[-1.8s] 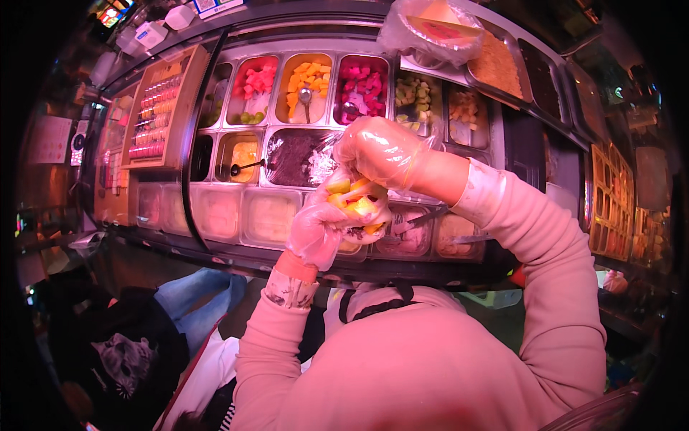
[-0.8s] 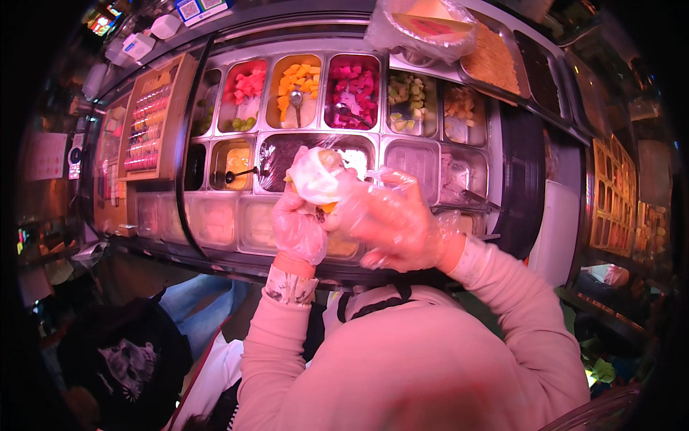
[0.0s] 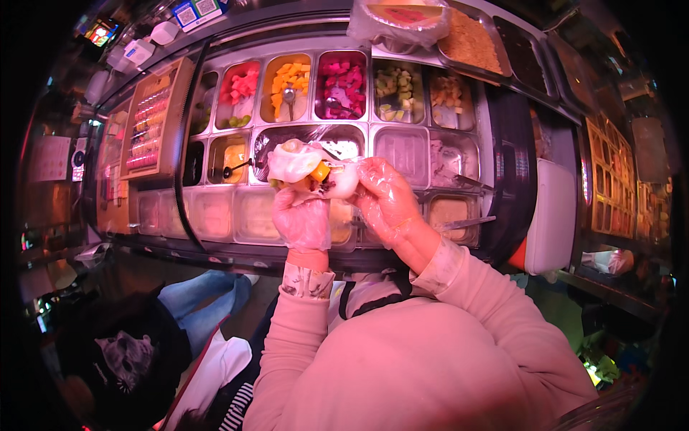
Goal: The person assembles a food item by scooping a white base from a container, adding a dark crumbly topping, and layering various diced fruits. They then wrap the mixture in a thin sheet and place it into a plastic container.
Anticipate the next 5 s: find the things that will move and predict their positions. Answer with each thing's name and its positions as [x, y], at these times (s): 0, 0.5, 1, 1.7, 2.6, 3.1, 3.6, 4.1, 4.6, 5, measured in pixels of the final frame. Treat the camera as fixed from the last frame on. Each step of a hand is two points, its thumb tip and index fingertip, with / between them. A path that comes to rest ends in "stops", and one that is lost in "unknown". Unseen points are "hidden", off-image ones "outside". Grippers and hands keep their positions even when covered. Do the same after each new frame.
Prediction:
fruit-filled mochi ball: [305, 169] [303, 196] [317, 221] [326, 201] [297, 193] [268, 171] [251, 177] [238, 161] [244, 163] [278, 205]
left hand: [287, 189]/[285, 155] [291, 218]/[275, 177] [313, 221]/[311, 187] [292, 162]/[319, 166] [312, 196]/[285, 170] [218, 178]/[244, 147] [213, 171]/[245, 149] [204, 163]/[241, 137] [201, 168]/[238, 140] [243, 166]/[289, 163]
right hand: [362, 169]/[360, 166] [388, 166]/[371, 165] [299, 206]/[290, 194] [339, 165]/[319, 169] [313, 188]/[313, 181] [307, 130]/[305, 123] [288, 123]/[285, 113] [251, 220]/[237, 213] [270, 218]/[248, 200] [273, 190]/[245, 192]

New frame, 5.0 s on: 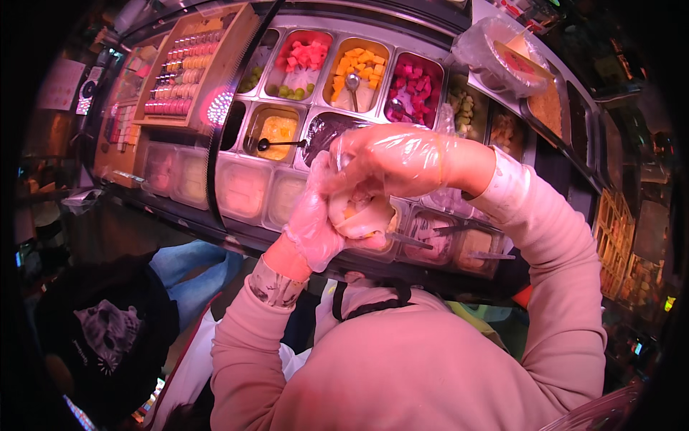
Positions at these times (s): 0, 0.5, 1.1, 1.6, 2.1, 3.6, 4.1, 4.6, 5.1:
fruit-filled mochi ball: [360, 212] [325, 194] [336, 177] [313, 160] [315, 155] [358, 146] [346, 151] [353, 186] [363, 228]
left hand: [323, 155]/[370, 165] [261, 176]/[318, 148] [333, 157]/[336, 147] [278, 133]/[323, 122] [280, 131]/[322, 127] [309, 114]/[368, 120] [298, 124]/[363, 114] [302, 153]/[360, 144] [319, 198]/[371, 185]
right hand: [363, 197]/[331, 190] [349, 162]/[344, 156] [365, 140]/[359, 132] [355, 129]/[350, 121] [364, 122]/[359, 117] [443, 143]/[443, 140] [430, 121]/[426, 109] [395, 172]/[380, 157] [409, 186]/[402, 177]

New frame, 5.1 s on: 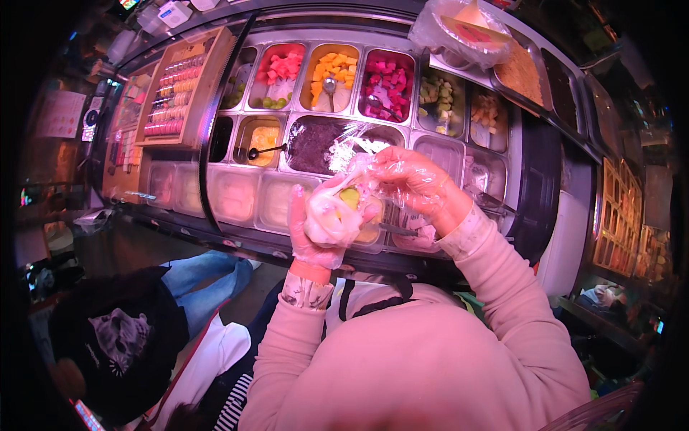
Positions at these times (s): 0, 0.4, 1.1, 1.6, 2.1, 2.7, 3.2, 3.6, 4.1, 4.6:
fruit-filled mochi ball: [335, 214] [348, 234] [387, 191] [409, 210] [490, 233] [515, 207] [544, 153] [571, 78] [530, 53] [522, 57]
green fruit piece: [350, 197] [363, 219] hidden hidden hidden hidden hidden hidden hidden hidden
left hand: [289, 190]/[340, 174] [309, 210]/[358, 197] [291, 191]/[376, 159] [376, 177]/[412, 169] [461, 193]/[486, 186] [531, 223]/[537, 169] [564, 178]/[558, 111] [532, 64]/[509, 42] [525, 70]/[506, 54] [522, 65]/[503, 70]
right hand: [375, 170]/[368, 162] [393, 180]/[380, 163] [435, 172]/[423, 141] [460, 245]/[463, 204] [510, 228]/[509, 206] [524, 169]/[498, 147] [568, 135]/[548, 115] [589, 72]/[569, 60] [543, 37]/[531, 38] [538, 56]/[532, 60]

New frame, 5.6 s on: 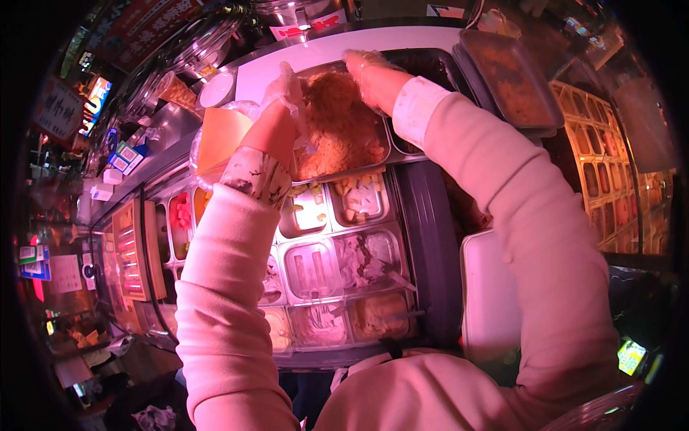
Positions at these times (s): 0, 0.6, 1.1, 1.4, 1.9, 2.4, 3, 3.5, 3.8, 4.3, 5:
fruit-filled mochi ball: [332, 99] [322, 113] [335, 125] [328, 122] [314, 118] [321, 107] [322, 113] [349, 105] [330, 93] [214, 142] [218, 164]
brown paper pouch: [221, 142] [221, 142] [221, 142] [221, 142] [221, 142] [221, 142] [221, 142] [221, 142] [211, 142] [196, 141] [207, 146]
clear plastic bag: [221, 148] [221, 148] [221, 148] [221, 148] [221, 148] [221, 148] [221, 148] [221, 148] [221, 148] [221, 148] [241, 146]
left hand: [277, 61]/[304, 79] [300, 66]/[302, 81] [302, 84]/[304, 105] [305, 90]/[304, 110] [293, 98]/[297, 113] [269, 99]/[293, 99] [280, 98]/[308, 97] [313, 61]/[326, 75] [267, 29]/[286, 46] [234, 166]/[228, 161] [206, 146]/[220, 148]
right hand: [337, 56]/[343, 65] [294, 74]/[294, 81] [315, 79]/[319, 84] [311, 94]/[313, 108] [320, 84]/[323, 93] [342, 64]/[336, 72] [330, 89]/[331, 91] [350, 73]/[335, 80] [355, 52]/[332, 58] [210, 103]/[215, 108] [267, 106]/[277, 99]

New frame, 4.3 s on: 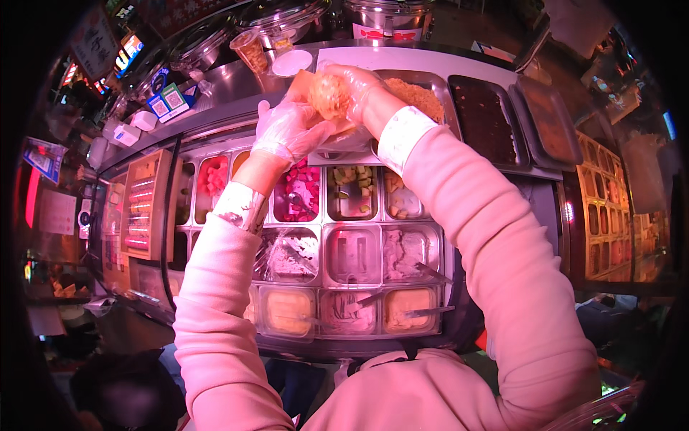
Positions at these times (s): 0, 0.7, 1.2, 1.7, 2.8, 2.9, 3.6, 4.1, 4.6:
fruit-filled mochi ball: [329, 95] [329, 115] [329, 115] [329, 115] [317, 92] [273, 75] [173, 380] [162, 350] hidden
brown paper pouch: [303, 89] [320, 96] [320, 96] [320, 96] [316, 80] [266, 72] [169, 382] [160, 348] hidden
clear plastic bag: [336, 131] [333, 114] [323, 113] [321, 114] [315, 82] [271, 81] [165, 387] [156, 353] [164, 338]
metal tray of orange floss: [415, 108] [415, 108] [415, 108] [415, 108] [415, 108] [415, 108] [415, 108] [409, 113] [400, 101]
left hand: [328, 127]/[317, 122] [290, 104]/[298, 112] [289, 82]/[282, 88] [287, 32]/[297, 46] [287, 4]/outside [213, 23]/outside [125, 379]/[108, 358] [119, 345]/[109, 346] [413, 169]/[409, 158]
right hand: [320, 63]/[317, 71] [365, 87]/[373, 85] [360, 85]/[369, 88] [374, 56]/[382, 63] [468, 85]/[454, 84] [477, 102]/[459, 93] [447, 180]/[439, 163] [430, 153]/[438, 147] [433, 131]/[440, 122]

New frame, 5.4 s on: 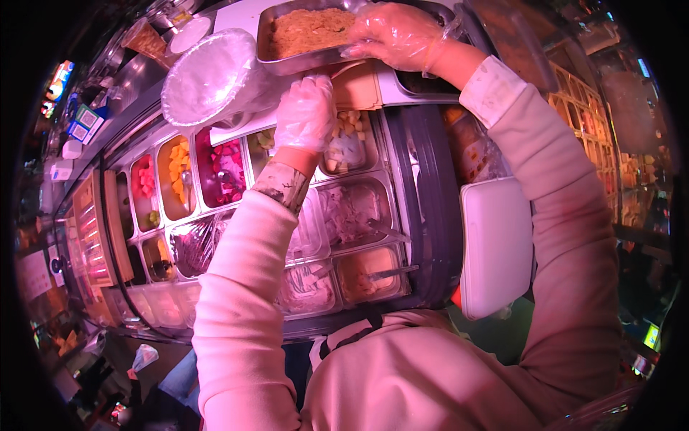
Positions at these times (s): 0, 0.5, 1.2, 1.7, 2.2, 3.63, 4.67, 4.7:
metal tray of orange floss: [313, 33] [332, 58] stops
brown paper pouch: [342, 84] [232, 132] [170, 61] [162, 73] [209, 60] [224, 78] stops
brown paper pouch with pink print: hidden [318, 209] [318, 209] [318, 209] [318, 209] [539, 64] [579, 115] [579, 115]
white plastic box lid: [496, 247] [496, 247] [496, 247] [496, 247] [496, 247] [496, 247] [557, 232] [554, 228]
left hand: [327, 92]/[327, 84] [192, 161]/[179, 135] [173, 87]/[170, 89] [188, 58]/[183, 53] [200, 62]/[188, 67] [419, 296]/[426, 276] [559, 229]/[555, 226] [545, 224]/[537, 217]
right hand: [354, 53]/[359, 47] [368, 74]/[368, 62] [215, 119]/[184, 103] [157, 94]/[156, 98] [211, 82]/[204, 77] [549, 62]/[544, 65] [489, 268]/[502, 248] [489, 262]/[502, 242]

